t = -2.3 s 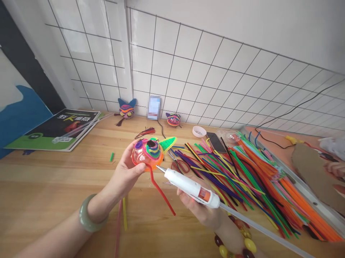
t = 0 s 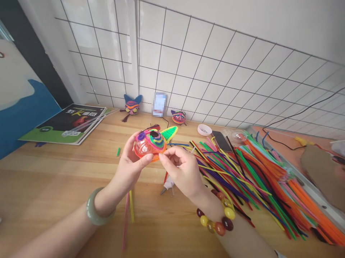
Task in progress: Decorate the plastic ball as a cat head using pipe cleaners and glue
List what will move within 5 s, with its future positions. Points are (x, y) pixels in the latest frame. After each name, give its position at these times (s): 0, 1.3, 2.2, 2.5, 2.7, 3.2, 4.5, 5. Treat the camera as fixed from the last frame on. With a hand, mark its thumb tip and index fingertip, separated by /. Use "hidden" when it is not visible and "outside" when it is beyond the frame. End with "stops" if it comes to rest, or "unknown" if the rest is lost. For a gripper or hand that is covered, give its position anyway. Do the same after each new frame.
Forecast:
left hand: (152, 154)/(142, 132) (156, 161)/(145, 133) (156, 156)/(148, 133) stops
right hand: (160, 156)/(162, 162) (162, 153)/(167, 158) (163, 152)/(168, 156) (163, 151)/(167, 155) (163, 151)/(167, 155) (162, 151)/(167, 155) (159, 154)/(163, 158) (159, 153)/(163, 158)

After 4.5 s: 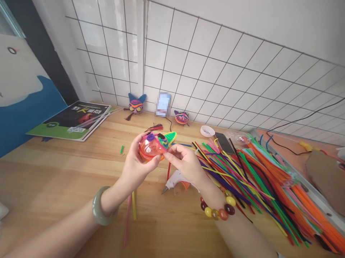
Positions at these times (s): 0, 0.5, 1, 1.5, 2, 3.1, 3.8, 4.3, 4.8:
plastic ball cat head with green ears: (154, 147) (153, 147) (153, 147) (152, 144) (154, 143) (176, 131) stops
red pipe cleaner: (169, 169) (170, 169) (169, 169) (167, 168) (168, 154) (187, 143) (190, 161) stops
left hand: (162, 155)/(149, 135) (162, 155)/(149, 135) (161, 155)/(148, 135) (161, 156)/(147, 133) (164, 156)/(150, 129) (186, 142)/(174, 115) (185, 142)/(172, 117) (185, 141)/(173, 116) (189, 145)/(174, 116)
right hand: (163, 152)/(166, 157) (163, 152)/(167, 157) (163, 153)/(167, 157) (163, 153)/(166, 157) (166, 153)/(169, 156) (188, 139)/(190, 144) (187, 139)/(191, 146) (188, 137)/(190, 146) (190, 136)/(192, 145)

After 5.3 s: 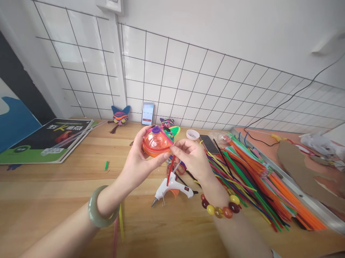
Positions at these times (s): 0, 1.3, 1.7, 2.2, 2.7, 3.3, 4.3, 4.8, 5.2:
plastic ball cat head with green ears: (157, 141) (157, 143) (159, 144) (167, 146) (167, 150) (160, 156) (155, 151) stops
red pipe cleaner: (171, 169) (169, 150) (170, 149) (174, 147) (176, 168) (173, 168) (168, 150) (165, 152) (164, 151)
left hand: (170, 154)/(154, 127) (164, 145)/(152, 126) (163, 144)/(153, 129) (154, 138)/(164, 140) (158, 141)/(161, 147) (164, 148)/(156, 142) (160, 146)/(151, 139) (161, 147)/(150, 140) (160, 149)/(151, 140)
right hand: (170, 145)/(174, 151) (169, 147)/(175, 145) (171, 146)/(178, 144) (178, 143)/(180, 141) (179, 143)/(172, 146) (169, 151)/(172, 146) (168, 148)/(168, 145) (169, 152)/(165, 156) (170, 153)/(164, 155)

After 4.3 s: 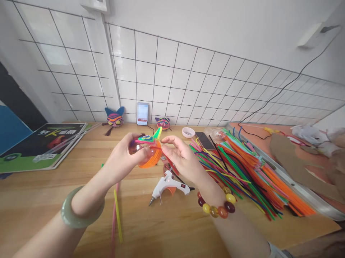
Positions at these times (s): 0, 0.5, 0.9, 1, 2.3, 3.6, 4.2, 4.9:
red pipe cleaner: (161, 149) (159, 151) (158, 151) (158, 151) (154, 147) stops
left hand: (153, 145)/(145, 139) (154, 147)/(144, 140) (153, 148)/(144, 141) (153, 148)/(144, 141) (151, 145)/(143, 140) (150, 147)/(147, 142) (150, 146)/(146, 140) (148, 140)/(147, 141)
right hand: (161, 147)/(161, 144) (163, 151)/(158, 155) (163, 151)/(157, 154) (163, 151)/(157, 154) (163, 156)/(152, 149) stops

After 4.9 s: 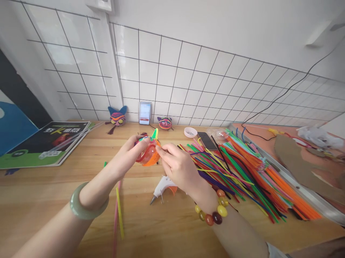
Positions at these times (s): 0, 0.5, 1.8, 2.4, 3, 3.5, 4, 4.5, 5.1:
plastic ball cat head with green ears: (148, 150) (148, 150) (149, 150) (148, 150) (148, 151) (146, 149) (143, 146) (144, 144) (146, 145)
red pipe cleaner: (156, 146) (155, 147) (156, 149) (156, 150) (156, 150) (158, 150) (168, 189) (148, 188) (140, 177)
left hand: (151, 139)/(149, 140) (155, 143)/(149, 139) (153, 140)/(149, 139) (157, 143)/(149, 139) (156, 145)/(149, 141) (155, 143)/(145, 138) (152, 143)/(142, 135) (150, 143)/(139, 134) (149, 139)/(141, 137)
right hand: (163, 154)/(154, 148) (162, 155)/(153, 147) (163, 152)/(156, 153) (163, 153)/(155, 153) (164, 153)/(155, 152) (162, 152)/(156, 150) (156, 159)/(151, 150) (151, 163)/(145, 149) (149, 167)/(142, 154)

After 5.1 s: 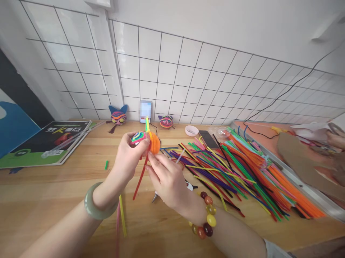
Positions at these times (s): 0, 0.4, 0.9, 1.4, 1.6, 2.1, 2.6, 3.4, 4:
white hot glue gun: (171, 185) (171, 185) (171, 185) (171, 185) (171, 185) (171, 185) (171, 185) (171, 185) (170, 176)
red pipe cleaner: (142, 176) (139, 177) (138, 183) (148, 166) (147, 156) (146, 158) (157, 187) (156, 178) (131, 189)
left hand: (150, 137)/(142, 135) (150, 137)/(143, 137) (149, 137)/(141, 135) (149, 138)/(141, 136) (149, 138)/(141, 135) (148, 137)/(141, 136) (149, 137)/(141, 134) (149, 140)/(150, 140) (146, 138)/(152, 138)
right hand: (150, 165)/(143, 152) (149, 166)/(145, 154) (147, 168)/(144, 151) (152, 168)/(143, 153) (155, 168)/(146, 153) (151, 168)/(145, 157) (149, 165)/(150, 149) (170, 157)/(166, 150) (175, 175)/(179, 181)

